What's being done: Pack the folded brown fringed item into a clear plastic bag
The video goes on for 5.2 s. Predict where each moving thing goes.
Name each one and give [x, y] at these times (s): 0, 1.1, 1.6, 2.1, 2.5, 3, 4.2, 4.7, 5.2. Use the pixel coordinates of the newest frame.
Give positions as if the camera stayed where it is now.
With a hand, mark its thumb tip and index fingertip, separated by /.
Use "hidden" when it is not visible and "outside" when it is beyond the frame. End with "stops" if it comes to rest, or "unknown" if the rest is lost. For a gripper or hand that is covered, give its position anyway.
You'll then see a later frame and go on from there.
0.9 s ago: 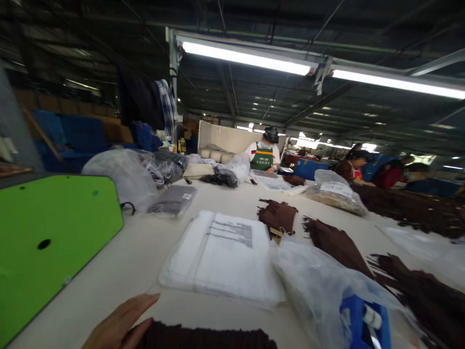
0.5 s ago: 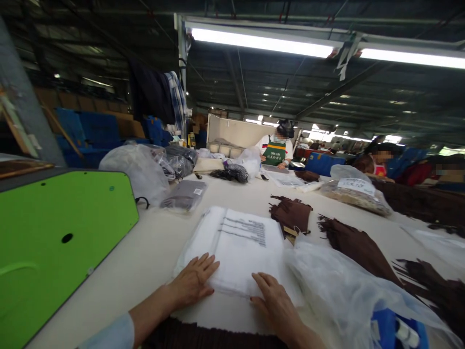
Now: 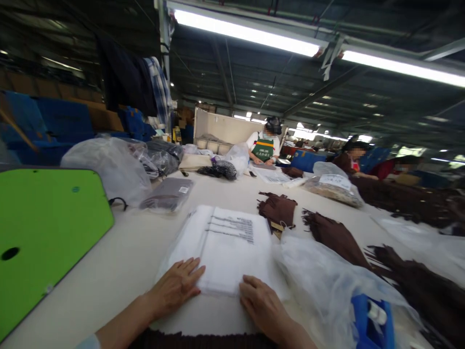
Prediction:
small clear plastic bag: hidden hidden hidden hidden hidden [389, 317] [322, 303] [259, 286] outside
crumpled translucent plastic bag: [334, 286] [316, 274] [306, 258] [312, 265] [323, 266] [346, 271] [328, 283] [322, 280] [317, 278]
left hand: [194, 289]/[205, 271] [301, 314]/[325, 308] [278, 286]/[300, 287] [286, 296]/[308, 287] [303, 292]/[313, 291] [376, 330]/[365, 299] [298, 276]/[287, 284] [253, 274]/[240, 284] [235, 302]/[229, 305]
right hand: [245, 297]/[238, 287] [333, 291]/[330, 285] [306, 280]/[309, 276] [318, 272]/[322, 276] [336, 273]/[338, 284] [395, 311]/[390, 319] [350, 290]/[350, 295] unknown

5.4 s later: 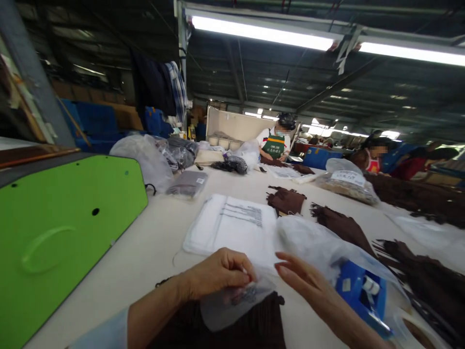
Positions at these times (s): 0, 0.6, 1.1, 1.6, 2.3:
small clear plastic bag: [236, 302] [220, 325] [217, 325] [212, 319] [213, 319]
brown paper tag: hidden hidden outside outside [103, 347]
left hand: [256, 283]/[254, 283] [197, 310]/[202, 303] [199, 308]/[206, 294] outside [99, 348]/outside
right hand: [282, 271]/[275, 259] [245, 307]/[249, 294] [241, 322]/[233, 299] [216, 341]/[215, 312] [213, 342]/[216, 309]

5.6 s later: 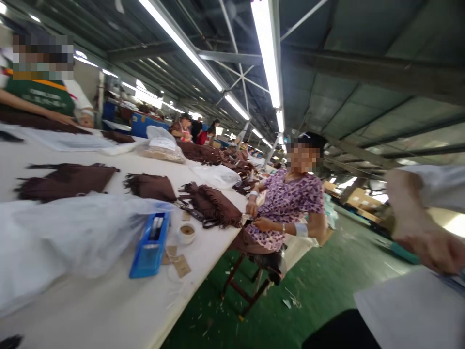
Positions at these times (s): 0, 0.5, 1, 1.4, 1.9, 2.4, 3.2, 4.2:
large clear printed plastic bag: [29, 257] [29, 257] [29, 257] outside outside outside outside outside

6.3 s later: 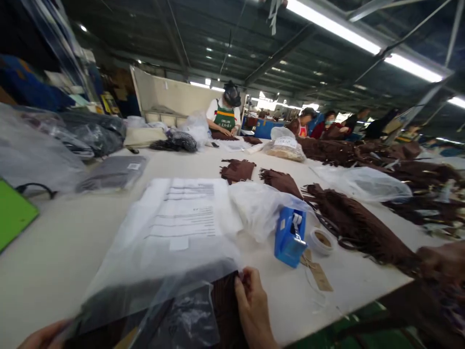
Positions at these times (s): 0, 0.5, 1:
folded brown fringed item: [163, 320] [159, 347] hidden
large clear printed plastic bag: [174, 238] [176, 240] [188, 246]

